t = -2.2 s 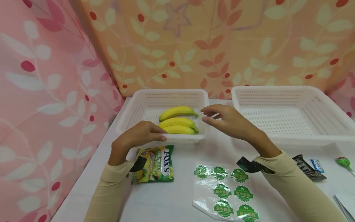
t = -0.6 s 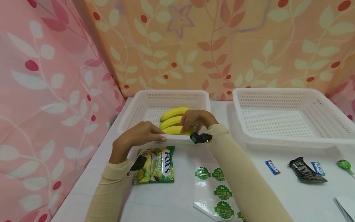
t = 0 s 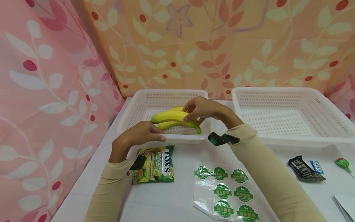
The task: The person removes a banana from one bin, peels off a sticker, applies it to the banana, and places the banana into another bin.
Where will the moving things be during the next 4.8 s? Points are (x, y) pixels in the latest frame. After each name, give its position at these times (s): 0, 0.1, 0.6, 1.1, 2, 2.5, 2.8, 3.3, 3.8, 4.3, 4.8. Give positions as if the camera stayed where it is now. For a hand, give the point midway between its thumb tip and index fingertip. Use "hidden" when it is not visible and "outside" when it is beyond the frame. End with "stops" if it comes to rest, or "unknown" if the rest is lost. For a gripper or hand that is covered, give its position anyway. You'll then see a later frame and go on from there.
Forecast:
yellow banana: (176, 117) (179, 117) (213, 136) (223, 152) stops
left hand: (165, 139) (165, 139) (164, 138) (166, 138) (208, 169) (208, 175) (205, 175) (205, 178) (211, 171) stops
right hand: (182, 119) (185, 119) (220, 140) (229, 155) (227, 151) (229, 151) (228, 150) (228, 150) (218, 165) (208, 179) (212, 176)

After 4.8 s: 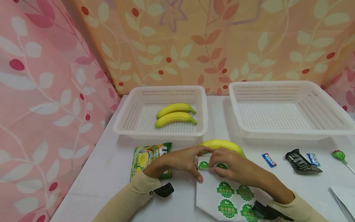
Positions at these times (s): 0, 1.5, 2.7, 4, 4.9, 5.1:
round green sticker: (204, 165) (216, 147) (217, 148) stops
left hand: (208, 166) (207, 150) (207, 150) (209, 152) (214, 152) (214, 151)
right hand: (210, 173) (222, 148) (221, 150) (216, 152) (218, 151) (219, 152)

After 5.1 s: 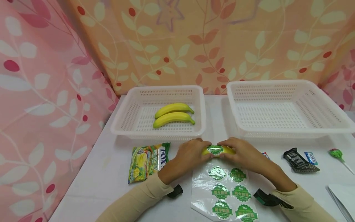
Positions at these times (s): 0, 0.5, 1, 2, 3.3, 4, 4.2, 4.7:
yellow banana: (219, 150) (222, 153) (223, 152) (274, 102) (264, 123) stops
round green sticker: (215, 150) (218, 150) (221, 150) (275, 100) (263, 121) stops
left hand: (212, 151) (238, 135) (241, 124) (241, 124) (241, 124) (242, 124) (243, 128) (207, 134)
right hand: (218, 152) (224, 156) (228, 155) (287, 106) (273, 122) (267, 126) stops

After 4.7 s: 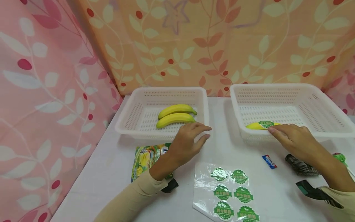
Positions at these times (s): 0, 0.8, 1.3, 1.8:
left hand: (210, 135) (187, 135) (186, 135) (184, 135)
right hand: (271, 130) (255, 121) (199, 105) (180, 107)

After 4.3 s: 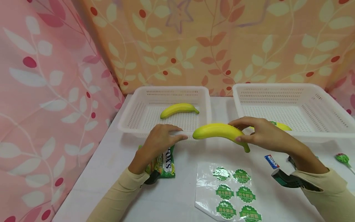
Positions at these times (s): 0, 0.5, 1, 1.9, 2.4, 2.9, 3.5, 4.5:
yellow banana: (222, 130) (224, 150) (226, 150) stops
round green sticker: (221, 174) (221, 174) (221, 174) (221, 174) (221, 174) (221, 169) (222, 170) (226, 155)
left hand: (184, 136) (185, 135) (203, 149) (216, 173) (216, 169) (218, 166) (218, 165) (219, 161)
right hand: (230, 134) (231, 152) (233, 152) (233, 149) (227, 163) (220, 173) (221, 174) (231, 161)

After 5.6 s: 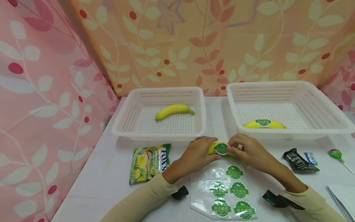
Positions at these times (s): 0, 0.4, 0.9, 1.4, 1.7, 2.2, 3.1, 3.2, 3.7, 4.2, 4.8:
yellow banana: (224, 149) (224, 150) (224, 151) (224, 151) (224, 151) (224, 152) (227, 154) (227, 154) (230, 152) (273, 125) (265, 100)
round green sticker: (221, 149) (221, 150) (221, 151) (221, 151) (221, 151) (221, 152) (225, 154) (224, 154) (230, 152) (274, 124) (264, 98)
left hand: (219, 148) (220, 150) (219, 149) (219, 149) (220, 152) (219, 154) (239, 138) (241, 134) (242, 127) stops
right hand: (227, 151) (227, 152) (227, 152) (221, 154) (221, 154) (222, 154) (230, 158) (230, 158) (238, 156) (282, 128) (274, 103)

